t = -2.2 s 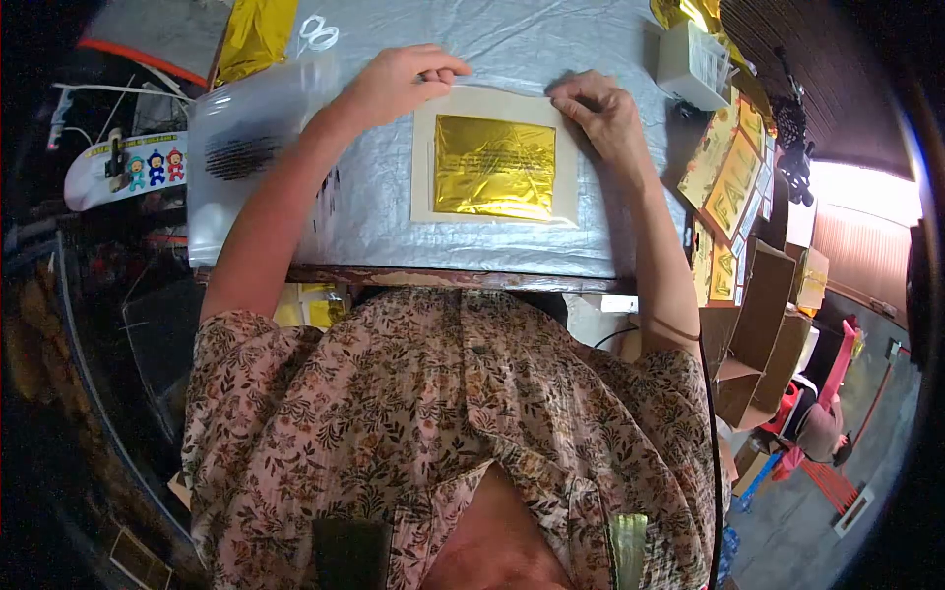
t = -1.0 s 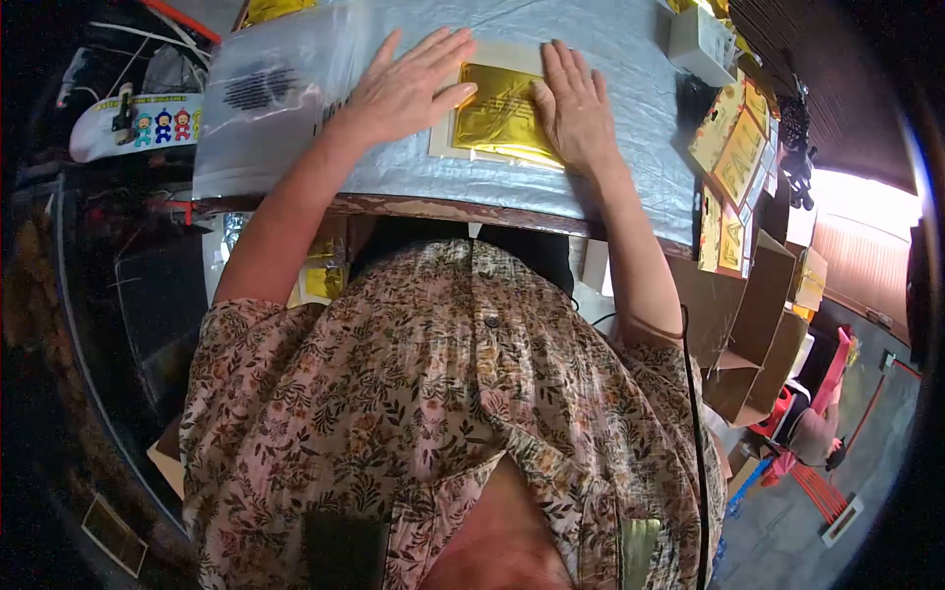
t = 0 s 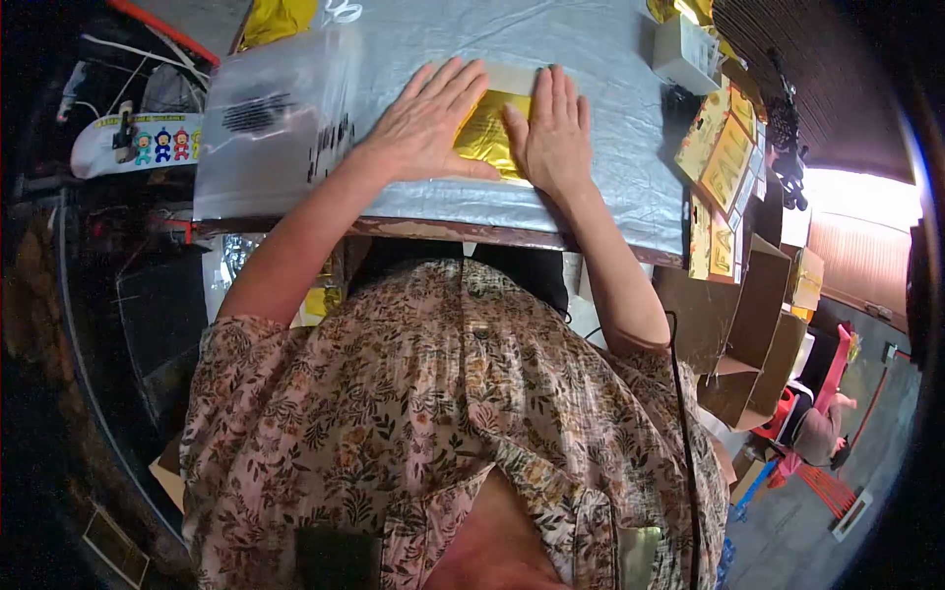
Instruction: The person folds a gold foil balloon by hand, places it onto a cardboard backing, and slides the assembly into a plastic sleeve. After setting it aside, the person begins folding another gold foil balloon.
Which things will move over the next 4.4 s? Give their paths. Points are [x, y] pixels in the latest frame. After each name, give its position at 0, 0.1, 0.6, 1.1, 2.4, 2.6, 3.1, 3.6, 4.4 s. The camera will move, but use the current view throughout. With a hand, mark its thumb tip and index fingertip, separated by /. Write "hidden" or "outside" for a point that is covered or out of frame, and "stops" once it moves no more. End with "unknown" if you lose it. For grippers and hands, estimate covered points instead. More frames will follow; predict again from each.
folded gold balloon on cardboard in a plastic sleeve: [490, 130] [493, 130] [501, 132] [530, 147] [304, 307] [303, 309] [234, 373] hidden hidden
right hand: [508, 107]/[550, 70] [513, 110]/[554, 72] [603, 100]/[602, 80] [619, 100]/[611, 93] [551, 221]/[538, 200] [514, 300]/[492, 259] [401, 487]/[356, 436] outside outside

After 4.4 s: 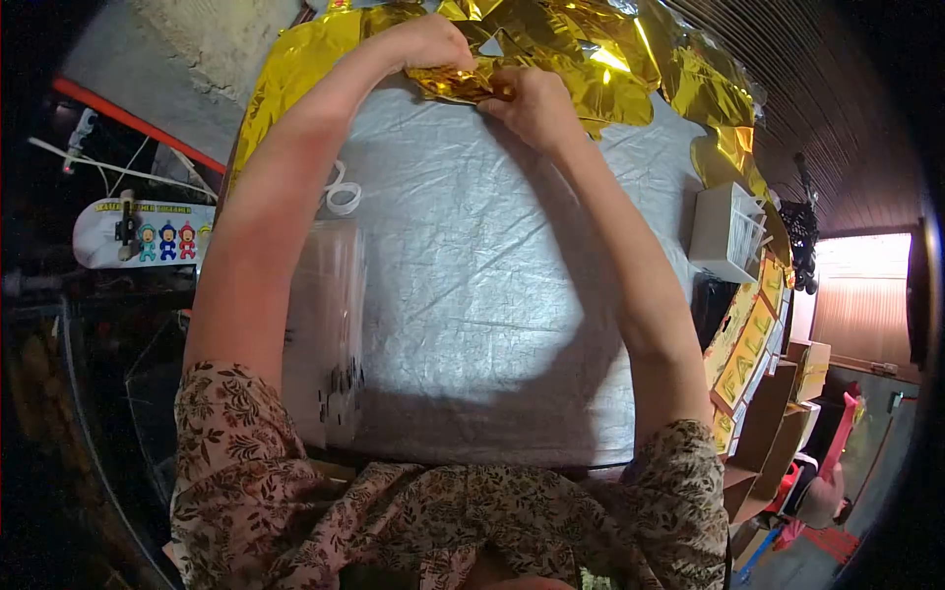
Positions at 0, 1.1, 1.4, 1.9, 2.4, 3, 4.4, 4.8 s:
gold foil letter A balloon: [517, 71] [501, 66] [498, 65] [500, 65] [499, 67] [502, 65] [798, 111] [645, 305]
left hand: [472, 68]/[467, 67] [430, 49]/[429, 44] [435, 54]/[433, 52] [458, 54]/[446, 56] [456, 57]/[441, 58] [435, 59]/[436, 45] [592, 49]/[585, 71] [457, 122]/[518, 160]
right hand: [479, 99]/[489, 78] [479, 69]/[476, 81] [452, 79]/[458, 82] [445, 79]/[453, 82] [455, 75]/[454, 79] [447, 68]/[456, 65] unknown

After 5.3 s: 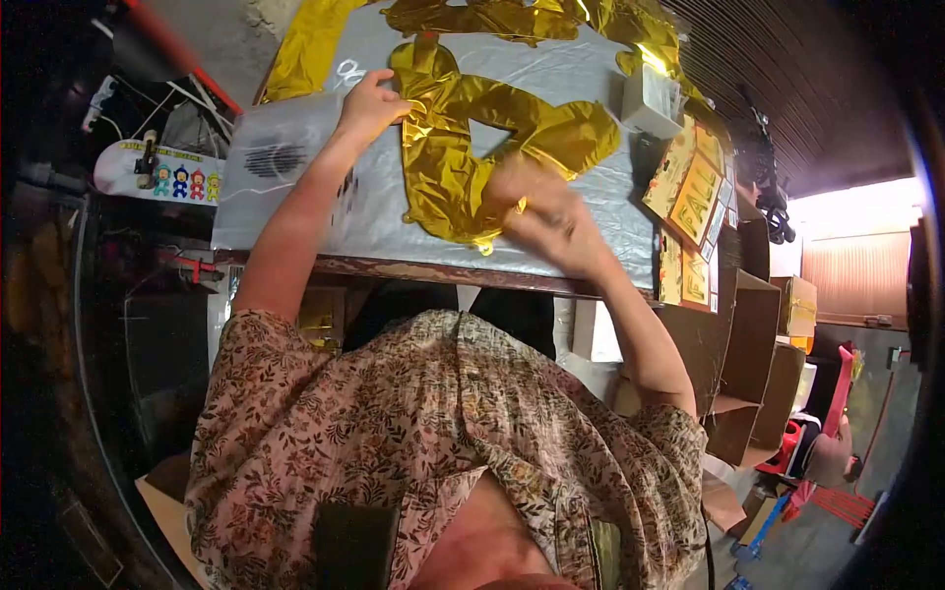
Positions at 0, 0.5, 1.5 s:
left hand: [413, 105]/[394, 76] [365, 96]/[356, 74] [290, 86]/[289, 81]
right hand: [518, 207]/[508, 177] [529, 152]/[544, 117] [412, 103]/[419, 66]

